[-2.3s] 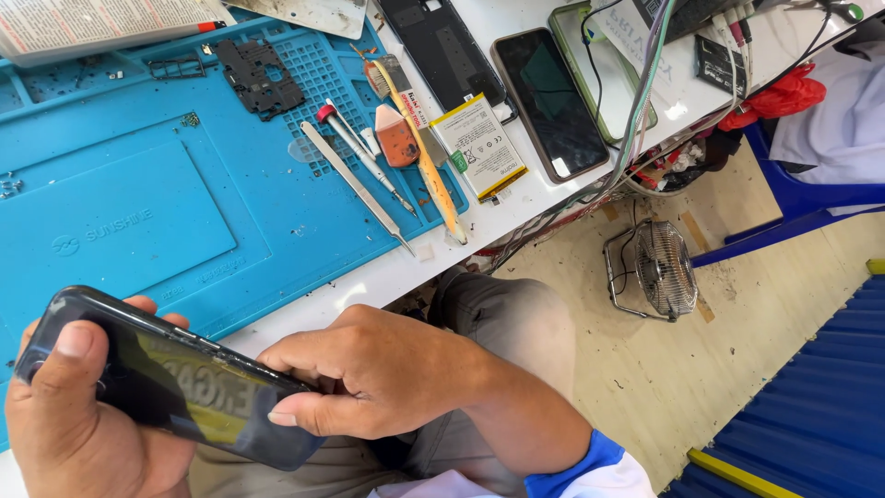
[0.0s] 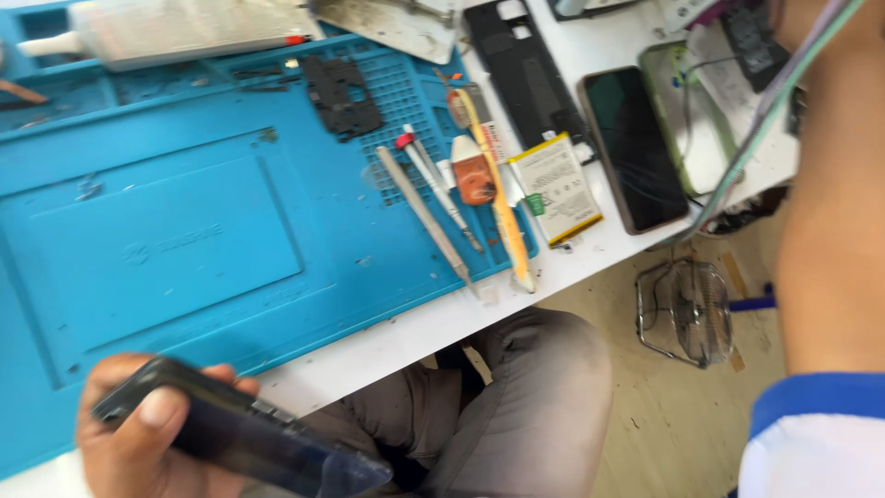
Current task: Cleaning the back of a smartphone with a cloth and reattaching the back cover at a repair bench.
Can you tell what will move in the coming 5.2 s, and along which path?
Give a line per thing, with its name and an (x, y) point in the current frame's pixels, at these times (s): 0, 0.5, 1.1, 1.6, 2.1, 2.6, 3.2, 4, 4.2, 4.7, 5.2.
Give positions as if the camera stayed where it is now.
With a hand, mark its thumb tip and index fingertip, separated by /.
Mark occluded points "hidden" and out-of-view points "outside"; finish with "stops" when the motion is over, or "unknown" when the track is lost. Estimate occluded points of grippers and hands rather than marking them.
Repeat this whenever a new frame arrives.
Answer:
dark blue Oppo smartphone: (246, 432) (313, 427) (323, 451) (321, 457) (324, 455) (324, 451) (325, 445) (330, 461) (332, 458) (329, 462) outside
left hand: (171, 392)/(156, 380) (283, 357)/(262, 344) (311, 373)/(293, 357) (326, 379)/(306, 365) (333, 382)/(316, 371) (330, 379)/(314, 368) (338, 373)/(320, 363) (337, 378)/(329, 375) (330, 372)/(330, 374) (327, 368)/(326, 373) (331, 409)/(338, 408)

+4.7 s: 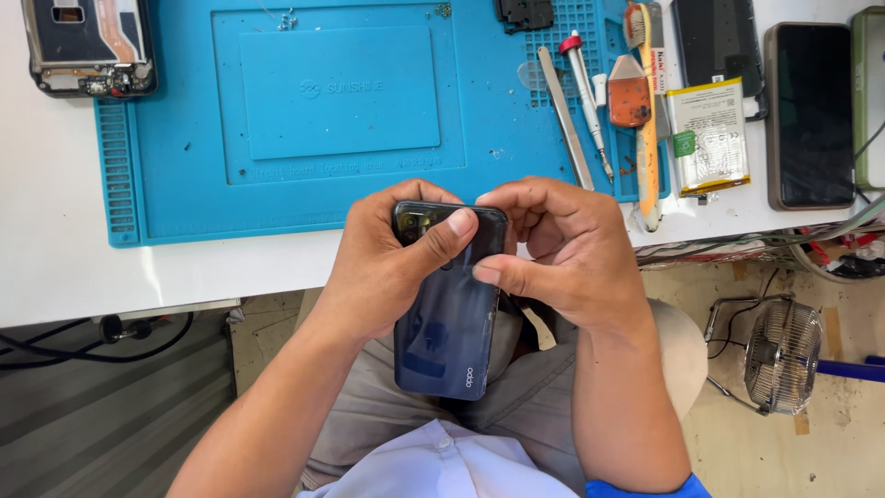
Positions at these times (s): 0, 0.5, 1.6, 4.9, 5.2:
dark blue Oppo smartphone: (447, 302) (447, 347) (491, 365) (379, 110) (387, 119)
left hand: (470, 216)/(459, 229) (473, 246)/(468, 257) (486, 225)/(526, 260) (442, 165)/(412, 148) (435, 176)/(410, 154)
right hand: (477, 268)/(483, 199) (503, 270)/(487, 233) (544, 260)/(504, 238) outside (567, 188)/(585, 140)

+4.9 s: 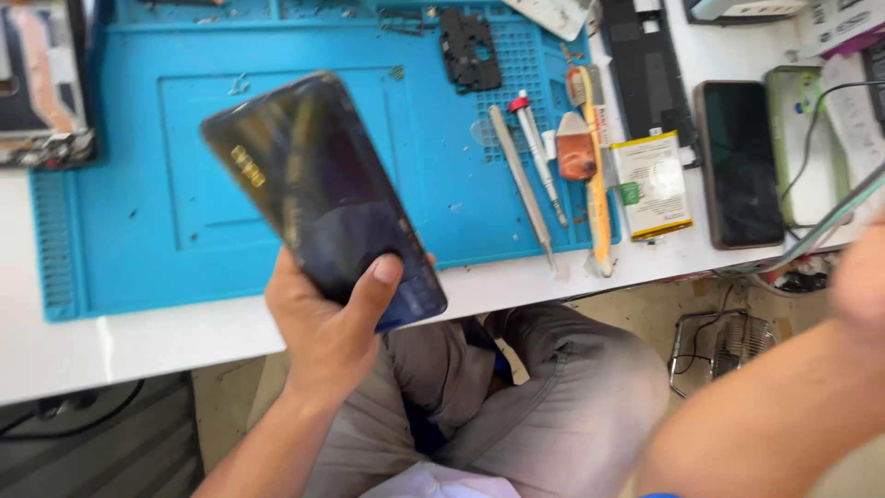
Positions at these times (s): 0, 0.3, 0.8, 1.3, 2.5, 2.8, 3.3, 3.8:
dark blue Oppo smartphone: (325, 202) (336, 205) (337, 202) (351, 205) (369, 206) (350, 203) (384, 235) (400, 236)
left hand: (390, 257)/(362, 231) (386, 260)/(362, 233) (386, 265)/(357, 238) (396, 267)/(367, 247) (410, 268)/(381, 243) (391, 261)/(369, 235) (392, 299)/(384, 260) (400, 291)/(399, 260)
right hand: (864, 203)/(862, 231) (515, 272)/(529, 223) (466, 301)/(467, 296) (457, 302)/(452, 289) (443, 284)/(447, 271) (433, 313)/(433, 265) (418, 359)/(431, 337) (415, 341)/(430, 351)

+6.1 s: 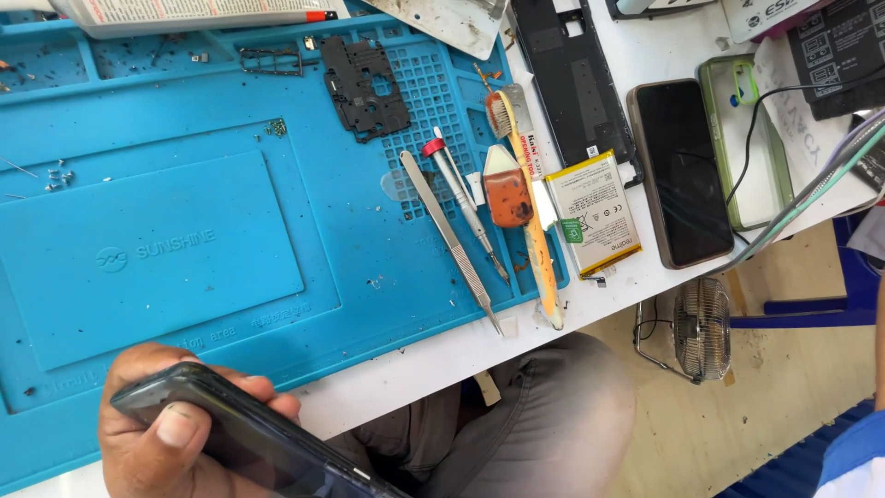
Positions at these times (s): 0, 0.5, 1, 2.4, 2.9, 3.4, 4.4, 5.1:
dark blue Oppo smartphone: (263, 443) (268, 470) outside outside outside outside outside outside
left hand: (193, 407)/(182, 368) (188, 422)/(179, 381) (261, 433)/(241, 406) (322, 432)/(302, 414) (326, 429)/(306, 413) (327, 436)/(305, 410) (273, 467)/(286, 436) (295, 475)/(294, 446)

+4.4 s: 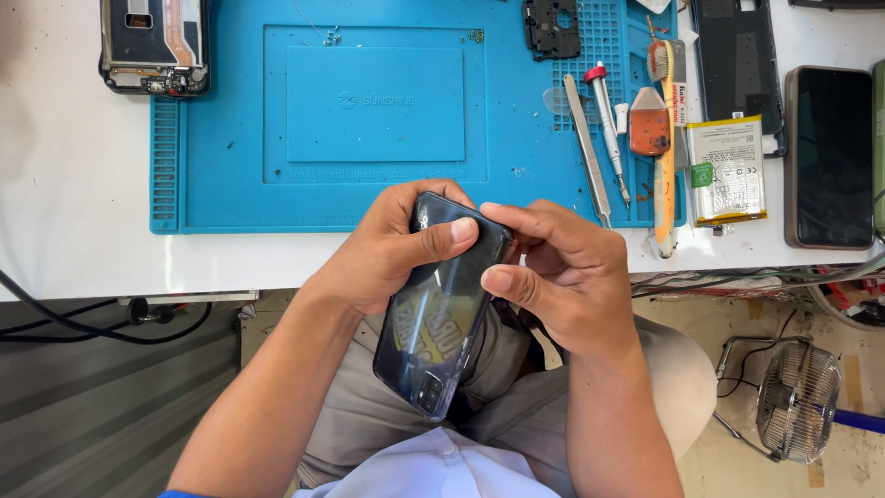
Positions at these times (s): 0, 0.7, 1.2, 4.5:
dark blue Oppo smartphone: (442, 304) (438, 309) (427, 290) (456, 222)
left hand: (472, 224)/(471, 223) (486, 232)/(478, 228) (431, 178)/(440, 194) (472, 209)/(477, 200)
right hand: (489, 273)/(493, 208) (516, 235)/(493, 214) (493, 248)/(472, 215) (849, 184)/(823, 145)

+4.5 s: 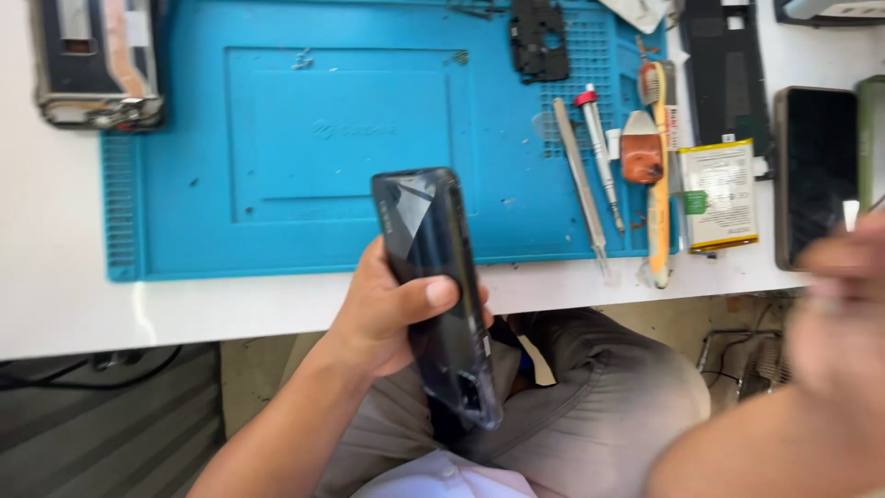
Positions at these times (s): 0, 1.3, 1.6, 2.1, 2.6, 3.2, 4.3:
dark blue Oppo smartphone: (437, 296) (469, 294) (469, 293) (469, 293) (481, 308) (474, 309) (457, 338)
left hand: (454, 290)/(460, 263) (502, 299)/(481, 274) (502, 296)/(485, 267) (504, 292)/(478, 273) (509, 301)/(491, 280) (495, 285)/(487, 272) (499, 313)/(478, 299)
right hand: (856, 262)/(824, 208) (539, 306)/(537, 299) (535, 302)/(540, 296) (532, 294)/(535, 293) (534, 279)/(533, 275) (508, 329)/(519, 281) (508, 326)/(501, 330)

